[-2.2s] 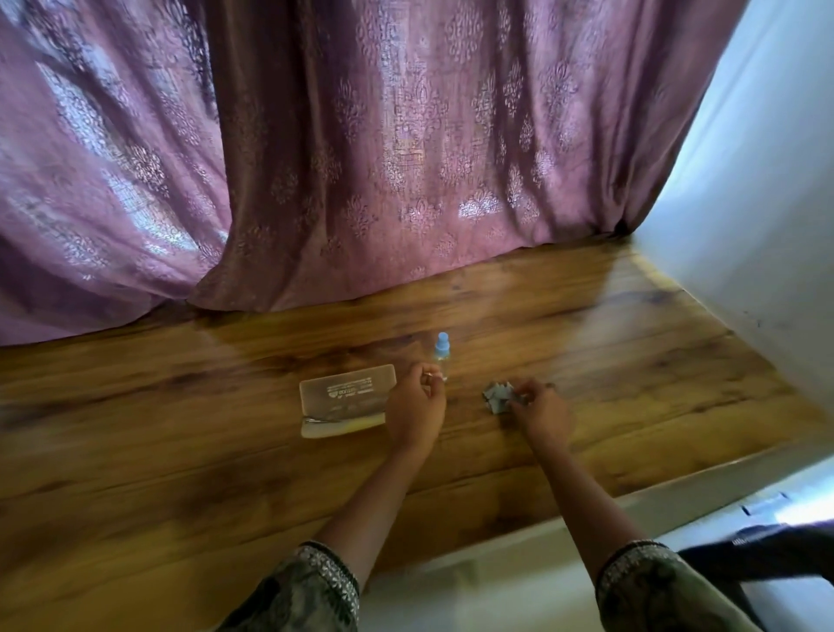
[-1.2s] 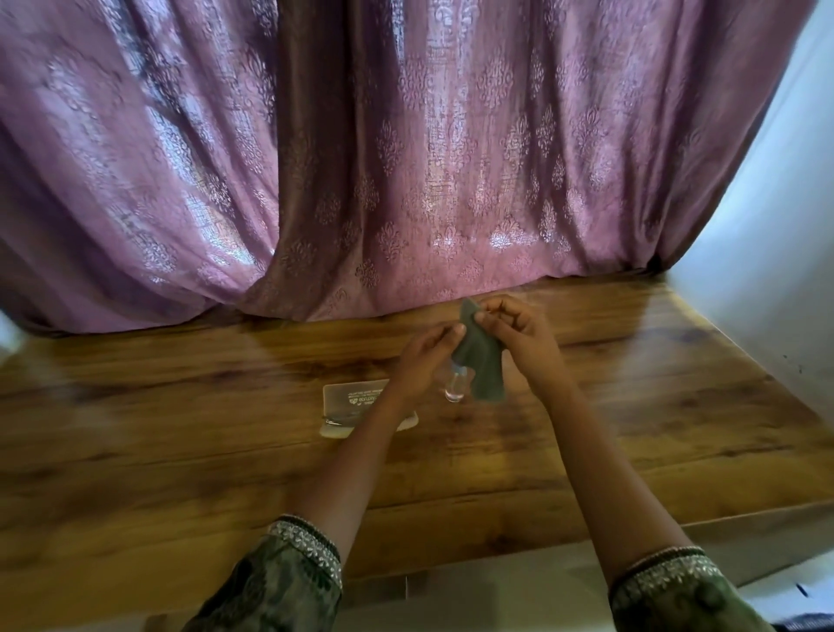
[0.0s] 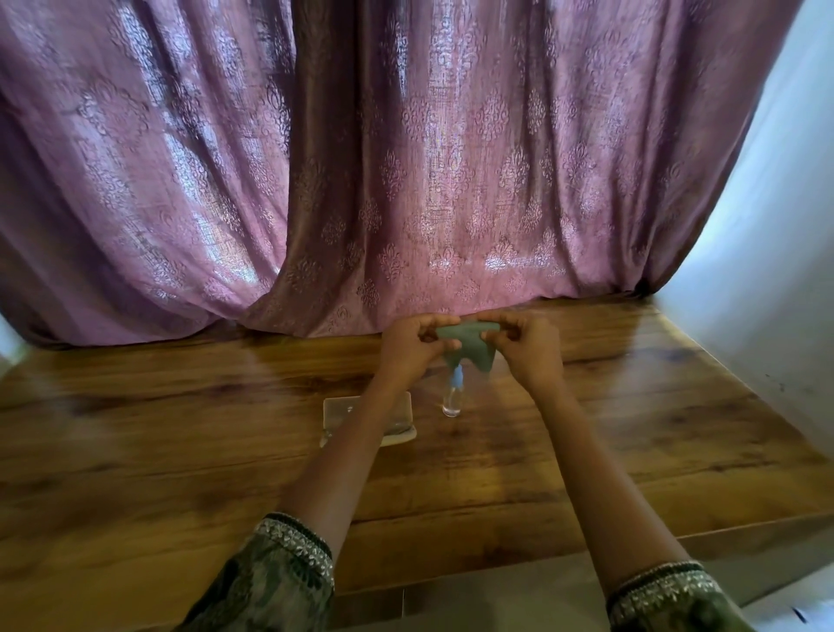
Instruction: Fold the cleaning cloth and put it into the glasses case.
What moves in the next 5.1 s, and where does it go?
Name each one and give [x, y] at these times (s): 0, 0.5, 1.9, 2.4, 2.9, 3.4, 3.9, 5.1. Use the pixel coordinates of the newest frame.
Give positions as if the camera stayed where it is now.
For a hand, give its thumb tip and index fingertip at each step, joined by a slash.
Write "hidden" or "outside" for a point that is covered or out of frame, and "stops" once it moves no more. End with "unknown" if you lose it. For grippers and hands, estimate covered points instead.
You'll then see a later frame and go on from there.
grey-green cleaning cloth: [469, 343] [474, 339] [472, 340] [466, 337] [466, 336] [459, 336] [457, 327] [407, 362]
left hand: [457, 343]/[455, 320] [458, 321]/[458, 324] [447, 338]/[459, 319] [452, 318]/[459, 328] [456, 324]/[459, 329] [452, 318]/[455, 318] [446, 319]/[444, 318] [329, 427]/[322, 421]
right hand: [488, 333]/[483, 314] [493, 316]/[491, 323] [491, 342]/[484, 332] [485, 336]/[481, 331] [487, 335]/[483, 333] [471, 328]/[467, 327] [469, 320]/[469, 318] [415, 354]/[418, 355]

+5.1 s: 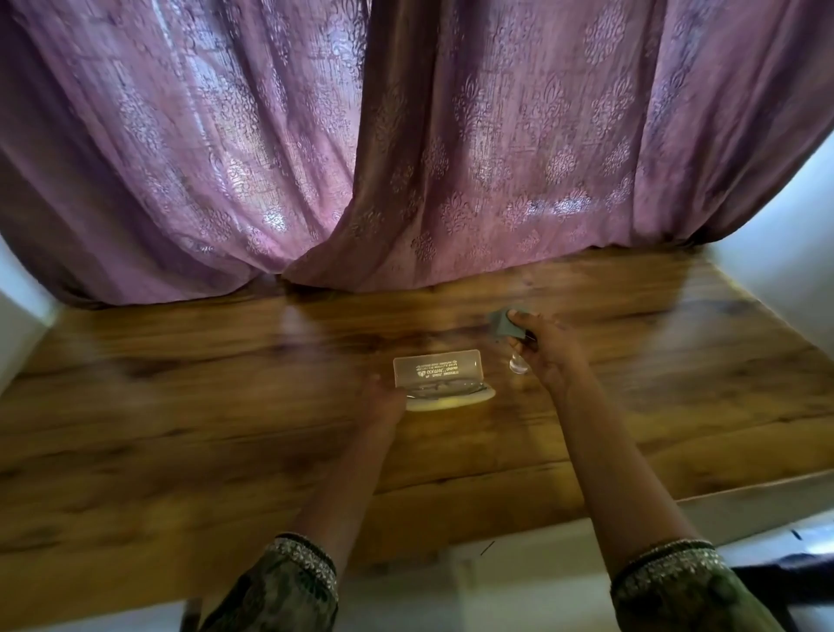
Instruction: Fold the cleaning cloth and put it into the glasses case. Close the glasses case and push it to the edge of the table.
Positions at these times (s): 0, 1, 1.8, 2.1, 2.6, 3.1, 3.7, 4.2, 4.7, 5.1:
grey-green cleaning cloth: [507, 324] [490, 372] [441, 381] [434, 395] [446, 397] [458, 398] [458, 398] hidden hidden hidden
translucent plastic glasses case: [442, 381] [447, 391] [441, 391] [445, 389] [446, 389] [446, 389] [455, 395] [462, 412] [465, 407] [469, 405]
left hand: [401, 386]/[389, 380] [411, 423]/[399, 380] [412, 423]/[402, 381] [411, 422]/[403, 381] [410, 422]/[403, 382] [411, 423]/[400, 377] [412, 432]/[404, 382] [417, 438]/[419, 398] [428, 414]/[424, 389] [430, 412]/[424, 386]
right hand: [509, 314]/[515, 316] [491, 366]/[496, 368] [445, 371]/[448, 370] [452, 385]/[456, 385] [465, 392]/[473, 386] [496, 381]/[503, 379] [503, 364]/[491, 368] [498, 387]/[490, 389] [495, 396]/[495, 402] [498, 396]/[505, 398]

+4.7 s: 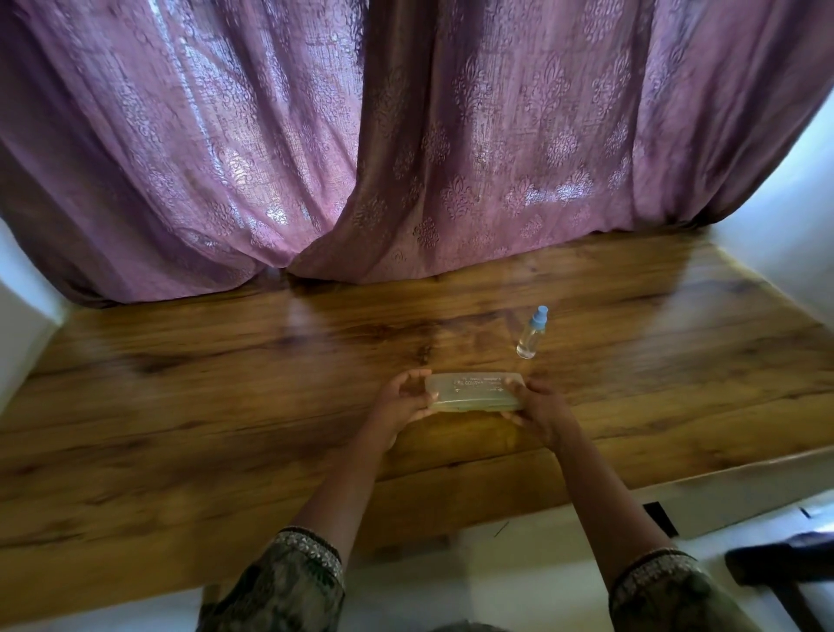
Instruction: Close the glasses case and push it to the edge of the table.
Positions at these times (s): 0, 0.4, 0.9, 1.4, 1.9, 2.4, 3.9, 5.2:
translucent plastic glasses case: [474, 392] [478, 390] [478, 390] [470, 373] [433, 329] [426, 324] stops
small clear spray bottle with blue cap: [533, 332] [533, 332] [533, 332] [533, 332] [533, 332] [533, 332] [533, 332] [483, 299]
left hand: [437, 400]/[433, 376] [439, 398]/[433, 373] [439, 401]/[432, 374] [431, 384]/[421, 368] [396, 340]/[387, 333] [393, 333]/[383, 330] [480, 344]/[490, 326] [470, 326]/[474, 301]
right hand: [503, 381]/[503, 387] [507, 381]/[513, 383] [506, 381]/[511, 382] [506, 365]/[507, 370] [467, 324]/[469, 324] [457, 317]/[461, 320] [552, 350]/[554, 345] [493, 312]/[490, 296]

